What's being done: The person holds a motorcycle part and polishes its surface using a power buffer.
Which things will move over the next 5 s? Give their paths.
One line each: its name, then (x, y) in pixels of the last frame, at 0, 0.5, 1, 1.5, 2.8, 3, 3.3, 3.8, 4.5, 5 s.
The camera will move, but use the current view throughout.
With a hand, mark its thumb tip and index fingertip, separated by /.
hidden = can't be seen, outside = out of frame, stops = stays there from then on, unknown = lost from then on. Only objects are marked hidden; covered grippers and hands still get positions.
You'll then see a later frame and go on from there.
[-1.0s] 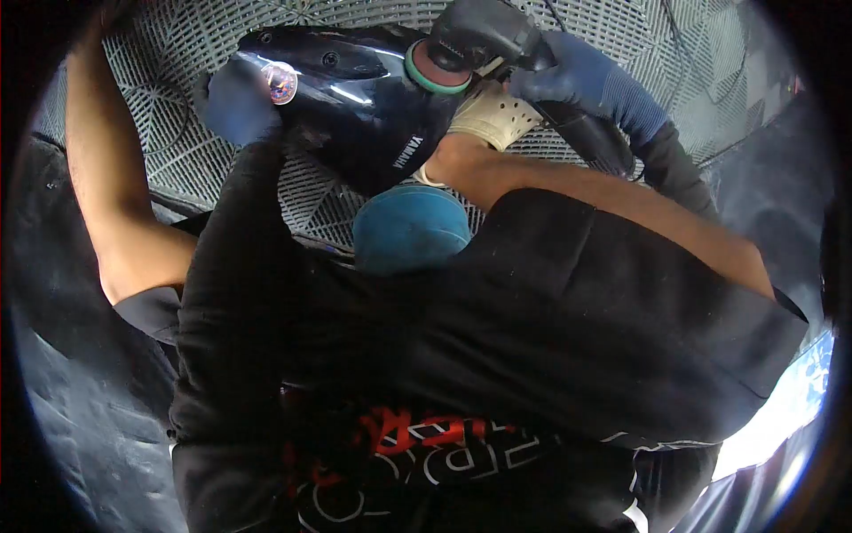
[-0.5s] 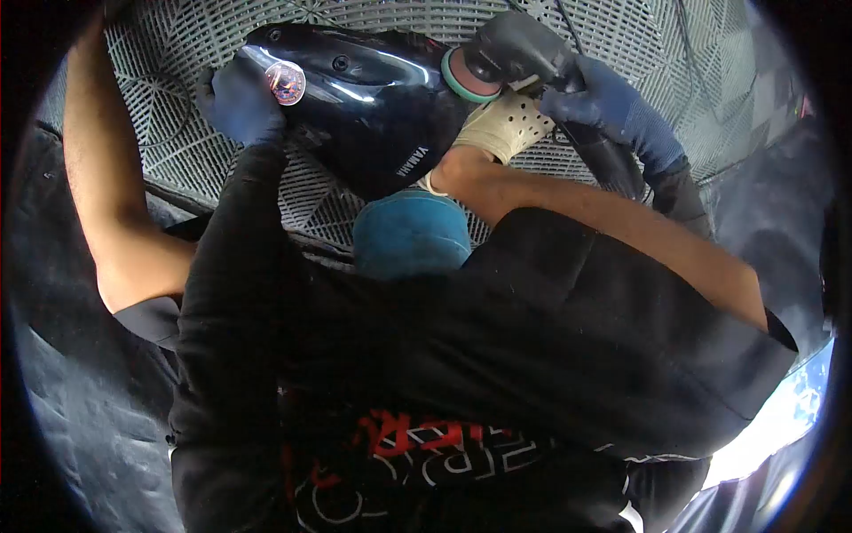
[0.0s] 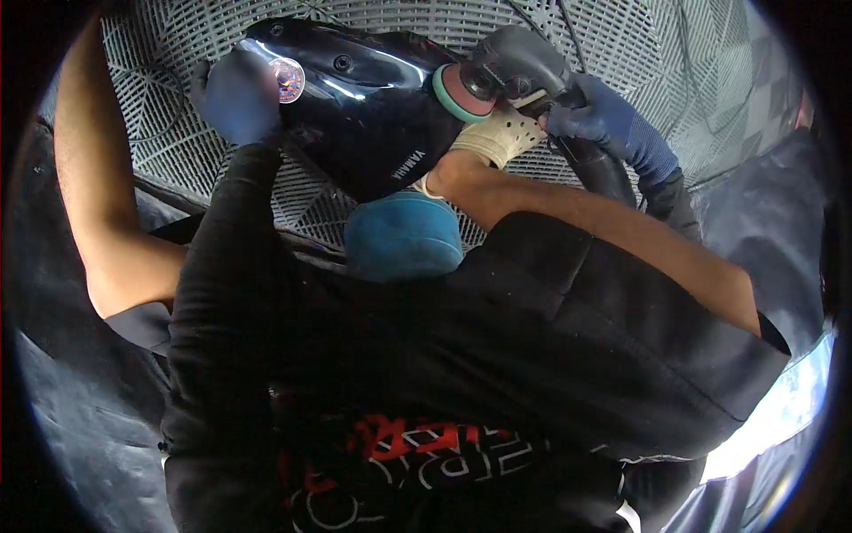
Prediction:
black power buffer with green pad: (543, 72) (539, 66) (537, 62) (527, 56) (456, 27) (443, 18) (495, 23) (537, 51) (295, 27) (507, 77)
right hand: (539, 120)/(541, 87) (537, 117)/(536, 87) (536, 114)/(535, 85) (527, 104)/(526, 73) (454, 78)/(455, 34) (448, 69)/(452, 25) (500, 76)/(497, 41) (539, 100)/(535, 66) (334, 64)/outside (505, 121)/(510, 65)

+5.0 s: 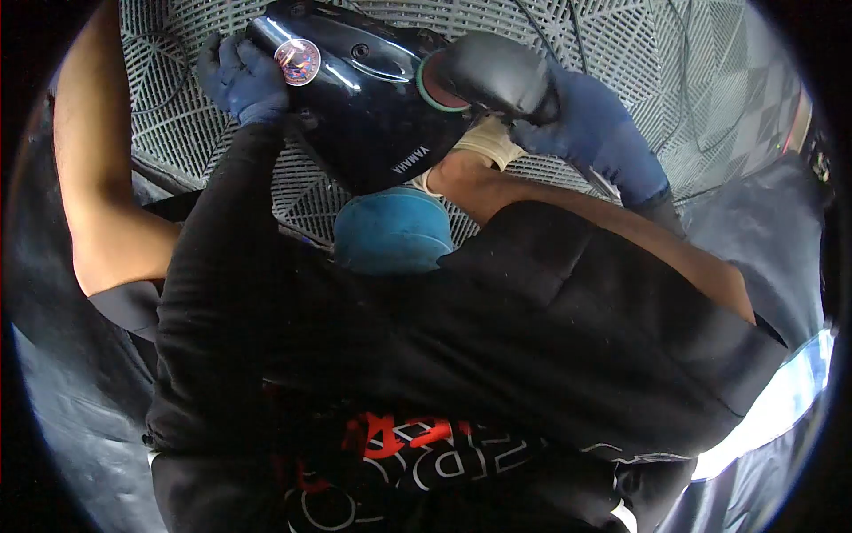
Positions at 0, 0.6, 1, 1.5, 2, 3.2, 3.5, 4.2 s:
black power buffer with green pad: (522, 85) (439, 49) (508, 61) (430, 46) (441, 59) (504, 82) (401, 36) (509, 83)
right hand: (516, 126)/(524, 74) (464, 93)/(477, 42) (503, 102)/(516, 47) (451, 86)/(462, 33) (449, 96)/(473, 33) (496, 122)/(518, 71) (416, 73)/(437, 18) (502, 122)/(527, 73)

